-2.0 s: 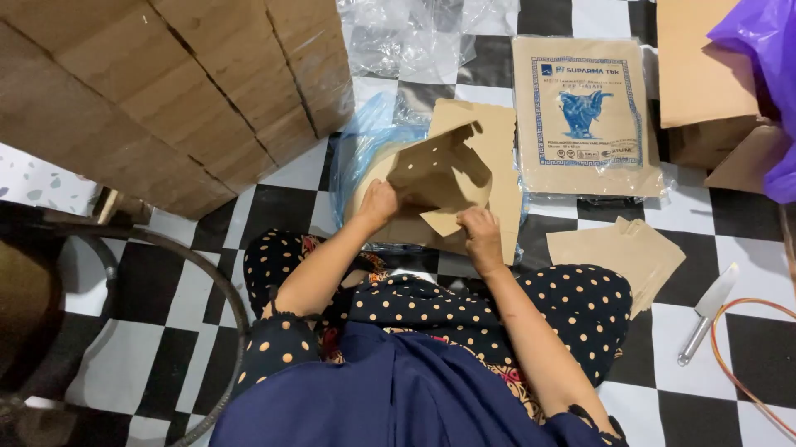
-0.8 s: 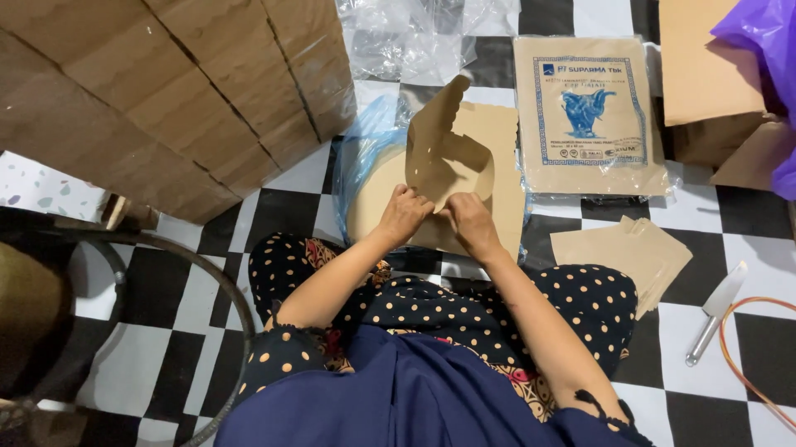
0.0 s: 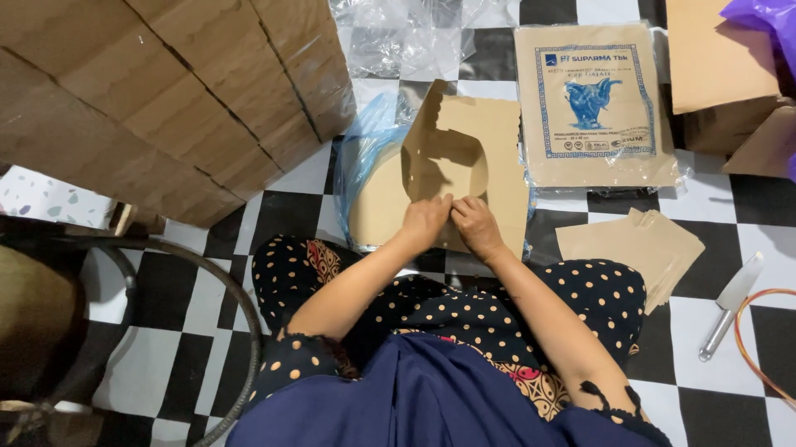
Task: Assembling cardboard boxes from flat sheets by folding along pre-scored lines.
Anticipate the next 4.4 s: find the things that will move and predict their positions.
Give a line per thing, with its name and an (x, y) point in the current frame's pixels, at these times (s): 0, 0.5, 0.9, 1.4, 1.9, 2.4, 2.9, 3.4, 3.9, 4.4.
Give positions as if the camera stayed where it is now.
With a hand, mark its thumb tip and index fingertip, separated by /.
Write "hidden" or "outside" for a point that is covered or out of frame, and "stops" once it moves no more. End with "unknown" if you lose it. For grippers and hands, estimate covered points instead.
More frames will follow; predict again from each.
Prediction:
left hand: (443, 208)/(448, 205) (447, 208)/(453, 201) (460, 199)/(461, 194) (432, 204)/(432, 205) (426, 193)/(428, 199) (457, 213)/(466, 200) (476, 188)/(470, 187) (462, 182)/(462, 178) (482, 178)/(480, 180) (481, 200)/(485, 191)
right hand: (450, 212)/(455, 218) (483, 208)/(484, 197) (473, 213)/(467, 208) (488, 214)/(479, 206) (485, 213)/(477, 209) (485, 207)/(478, 198) (489, 210)/(486, 201) (496, 206)/(488, 193) (486, 206)/(500, 194) (486, 203)/(500, 201)

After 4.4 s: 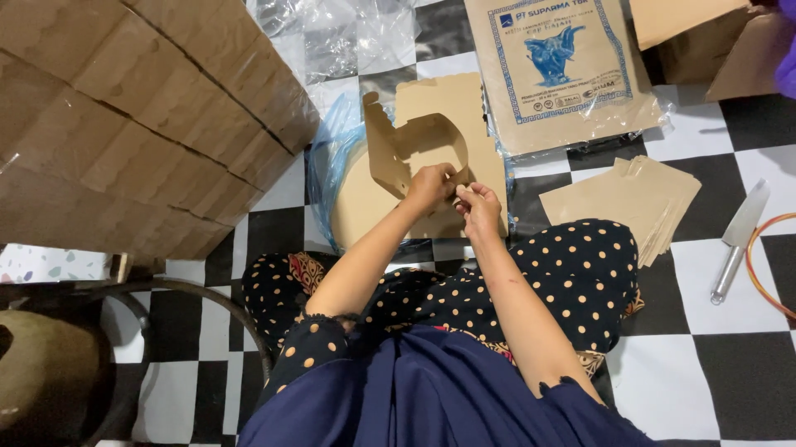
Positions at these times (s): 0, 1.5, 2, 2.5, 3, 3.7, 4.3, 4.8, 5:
brown cardboard folding box: (415, 151) (411, 157) (414, 159) (401, 167) (408, 167) (425, 155) (409, 159) (407, 161) (402, 163)
left hand: (453, 188)/(455, 177) (453, 188)/(450, 191) (456, 190)/(462, 185) (463, 188)/(468, 179) (459, 196)/(466, 187) (439, 181)/(435, 188) (412, 191)/(408, 195) (437, 194)/(431, 181) (442, 202)/(434, 187)
right hand: (458, 190)/(473, 185) (459, 188)/(472, 184) (466, 193)/(469, 184) (468, 184)/(480, 180) (470, 192)/(463, 184) (456, 187)/(457, 189) (450, 193)/(449, 197) (456, 191)/(461, 188) (445, 196)/(455, 187)

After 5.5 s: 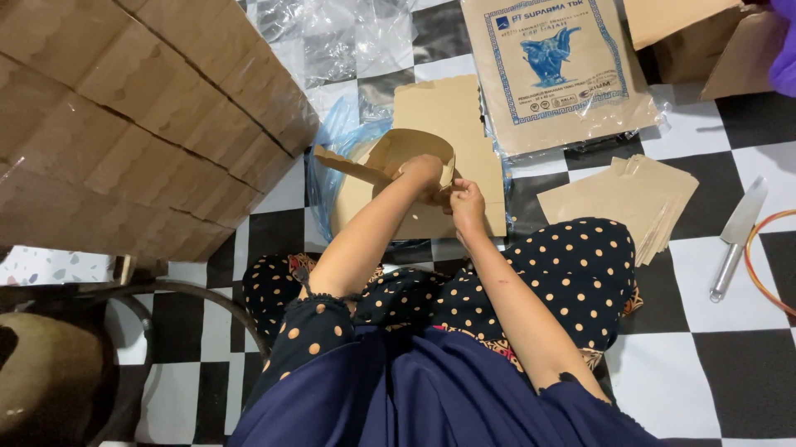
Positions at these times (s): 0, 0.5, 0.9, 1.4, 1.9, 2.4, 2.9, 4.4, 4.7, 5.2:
brown cardboard folding box: (398, 165) (394, 169) (394, 172) (396, 189) (391, 194) (385, 187) (384, 186) (391, 190) (394, 192) (396, 195)
left hand: (439, 193)/(432, 185) (438, 177)/(436, 178) (437, 184)/(436, 180) (424, 213)/(428, 211) (428, 190)/(428, 189) (420, 183)/(424, 178) (422, 177)/(422, 172) (421, 178)/(422, 166) (423, 177)/(421, 164) (425, 185)/(426, 165)
right hand: (453, 192)/(458, 181) (428, 192)/(437, 176) (432, 199)/(433, 196) (433, 199)/(434, 194) (437, 192)/(437, 180) (434, 185)/(448, 168) (424, 185)/(439, 166) (430, 178)/(442, 161) stops

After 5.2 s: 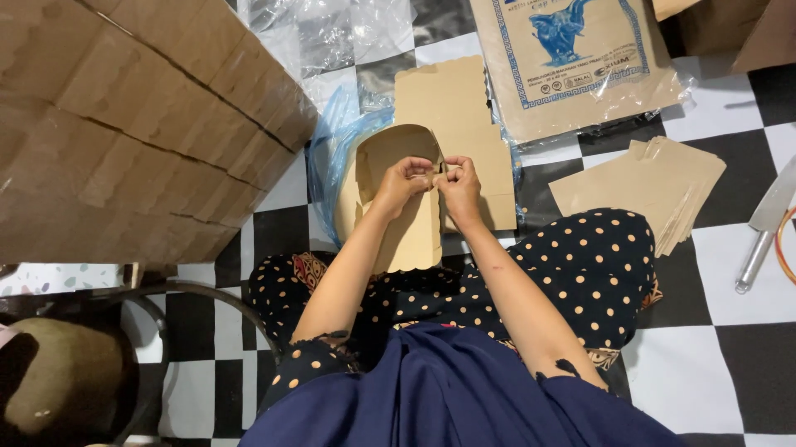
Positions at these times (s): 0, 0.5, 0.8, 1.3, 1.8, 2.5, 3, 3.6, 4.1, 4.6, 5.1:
brown cardboard folding box: (398, 194) (394, 197) (392, 197) (397, 203) (403, 206) (403, 203) (386, 203) (393, 199) (388, 196) (390, 207) (392, 227)
left hand: (428, 183)/(428, 162) (429, 185)/(434, 175) (428, 190)/(433, 177) (431, 194)/(431, 185) (439, 197)/(439, 183) (439, 186)/(432, 180) (436, 193)/(425, 193) (328, 207)/(344, 187) (374, 212)/(363, 192) (387, 183)/(369, 160) (403, 192)/(404, 190)
right hand: (437, 180)/(448, 162) (434, 186)/(446, 174) (434, 191)/(448, 172) (431, 192)/(443, 179) (439, 192)/(441, 184) (435, 189)/(442, 174) (454, 201)/(444, 177) (442, 196)/(436, 192) (441, 191)/(430, 182) (425, 205)/(425, 204) (412, 196)/(414, 190)

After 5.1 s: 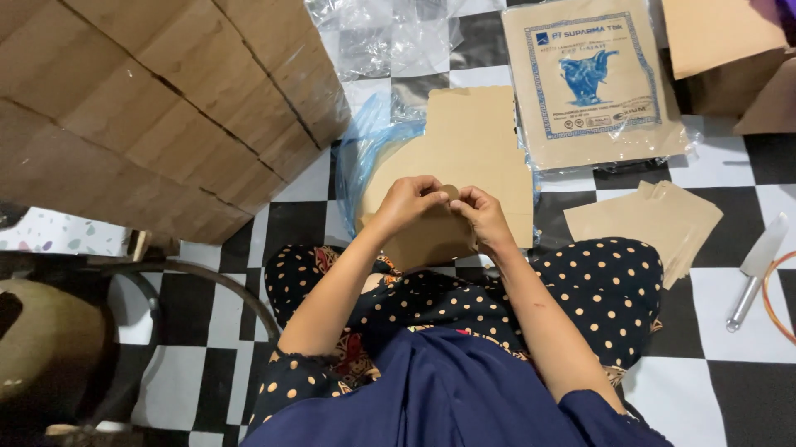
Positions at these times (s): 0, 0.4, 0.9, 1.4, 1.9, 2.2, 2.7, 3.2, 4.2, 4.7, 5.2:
left hand: (445, 198)/(444, 196) (439, 196)/(427, 201) (445, 206)/(443, 210) (454, 216)/(450, 216) (455, 227)/(454, 223) (454, 226)/(455, 216) (461, 230)/(458, 215) (453, 232)/(458, 215) (447, 210)/(456, 206) (447, 222)/(453, 216) (450, 225)/(453, 218)
right hand: (449, 203)/(451, 199) (450, 210)/(457, 204) (454, 221)/(457, 214) (462, 224)/(462, 222) (460, 234)/(458, 229) (463, 234)/(460, 229) (458, 227)/(459, 225) (454, 226)/(457, 224) (458, 221)/(458, 221) (457, 221)/(458, 221) (466, 221)/(464, 215)

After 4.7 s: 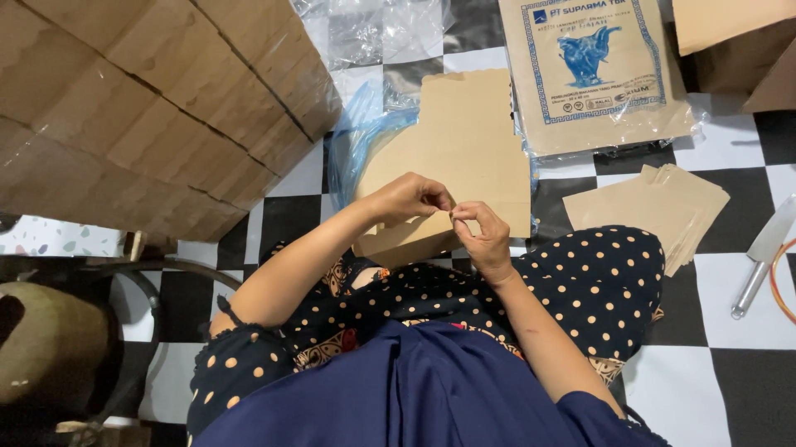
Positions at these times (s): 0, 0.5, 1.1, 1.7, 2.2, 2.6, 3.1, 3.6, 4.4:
brown cardboard folding box: (410, 227) (410, 229) (411, 231) (422, 232) (420, 230) (433, 224) (457, 219) (447, 231) (452, 240)
left hand: (443, 216)/(448, 210) (446, 219)/(448, 213) (448, 217)/(451, 214) (442, 199)/(434, 210) (442, 227)/(430, 219) (385, 187)/(399, 203) (425, 220)/(415, 208) (442, 209)/(437, 201) (453, 214)/(445, 203)
right hand: (452, 216)/(453, 217) (461, 216)/(459, 210) (460, 216)/(455, 216) (451, 216)/(449, 206) (449, 220)/(445, 200) (475, 201)/(476, 183) (522, 174)/(492, 154) (449, 194)/(452, 186) (447, 198)/(445, 190)

